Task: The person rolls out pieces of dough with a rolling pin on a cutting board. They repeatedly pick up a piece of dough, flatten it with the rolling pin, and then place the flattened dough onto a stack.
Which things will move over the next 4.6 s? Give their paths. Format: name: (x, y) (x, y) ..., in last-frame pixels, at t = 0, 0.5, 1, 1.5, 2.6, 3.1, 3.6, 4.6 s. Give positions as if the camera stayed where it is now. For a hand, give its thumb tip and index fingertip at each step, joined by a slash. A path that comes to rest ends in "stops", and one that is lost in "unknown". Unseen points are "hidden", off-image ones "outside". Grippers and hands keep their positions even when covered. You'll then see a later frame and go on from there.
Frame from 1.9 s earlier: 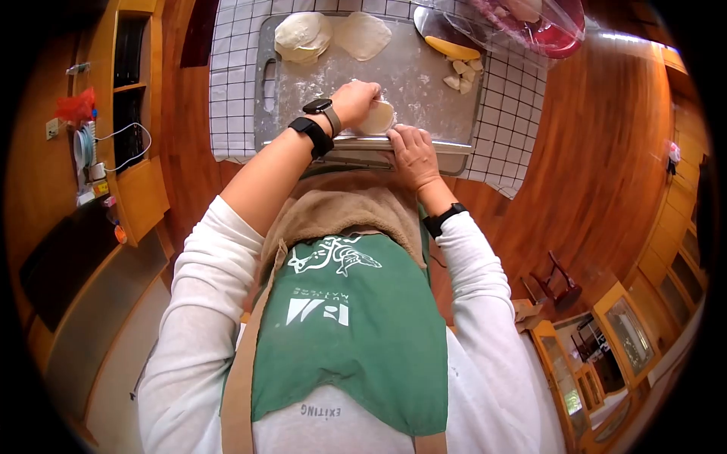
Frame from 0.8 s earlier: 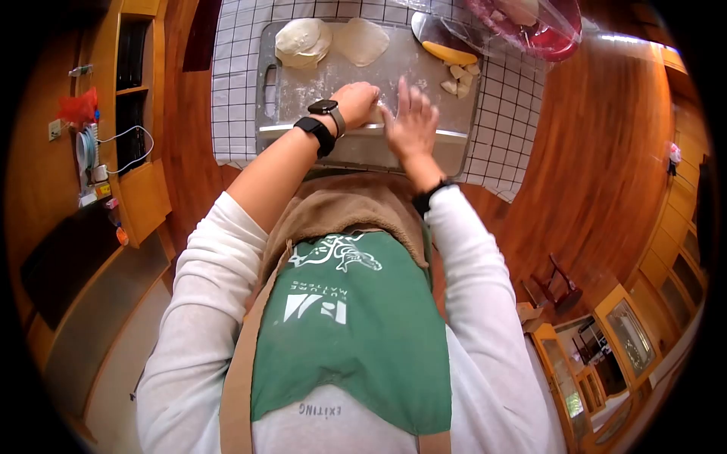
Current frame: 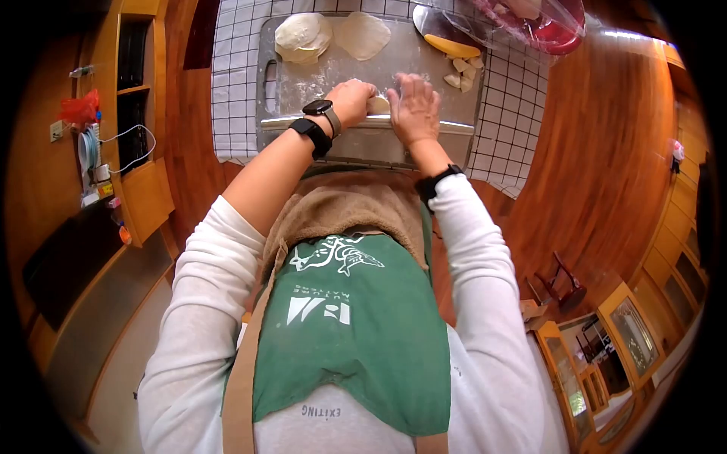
metal rolling pin: (368, 121) (365, 138) (368, 147) (364, 121) (365, 132) (362, 123) (362, 135) (369, 130)
right hand: (383, 101)/(391, 81) (379, 119)/(399, 88) (389, 153)/(390, 130) (380, 104)/(386, 87) (395, 137)/(394, 118) (384, 90)/(402, 69) (371, 115)/(389, 81) (390, 139)/(395, 119)

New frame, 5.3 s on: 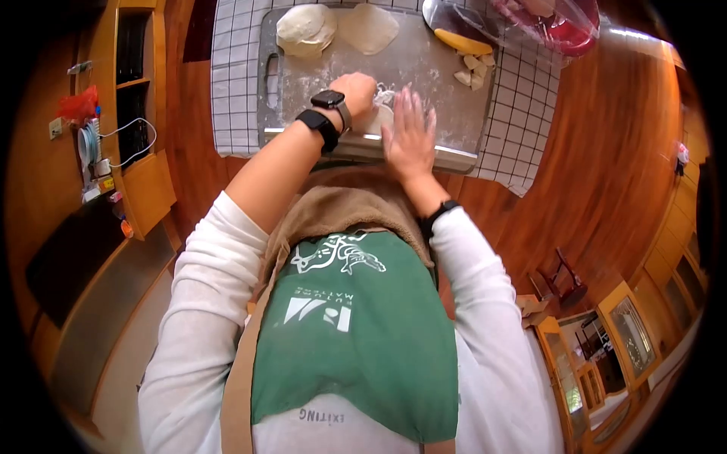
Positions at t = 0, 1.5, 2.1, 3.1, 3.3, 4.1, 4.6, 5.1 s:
metal rolling pin: (370, 140) (375, 144) (380, 141) (369, 112) (368, 116) (374, 132) (368, 126) (365, 136)
small flattened dough round: (375, 119) (385, 123) (387, 125) (383, 98) (379, 101) (374, 110) (375, 108) (367, 113)
left hand: (373, 102)/(363, 97) (383, 109)/(385, 102) (379, 113)/(382, 106) (382, 89)/(381, 83) (382, 87)/(382, 81) (369, 96)/(380, 91) (375, 94)/(377, 87) (367, 89)/(367, 83)
right hand: (379, 123)/(399, 90) (400, 154)/(401, 133) (405, 151)/(407, 130) (399, 81)/(411, 55) (394, 89)/(414, 62) (402, 132)/(403, 112) (385, 105)/(399, 74) (390, 144)/(396, 108)

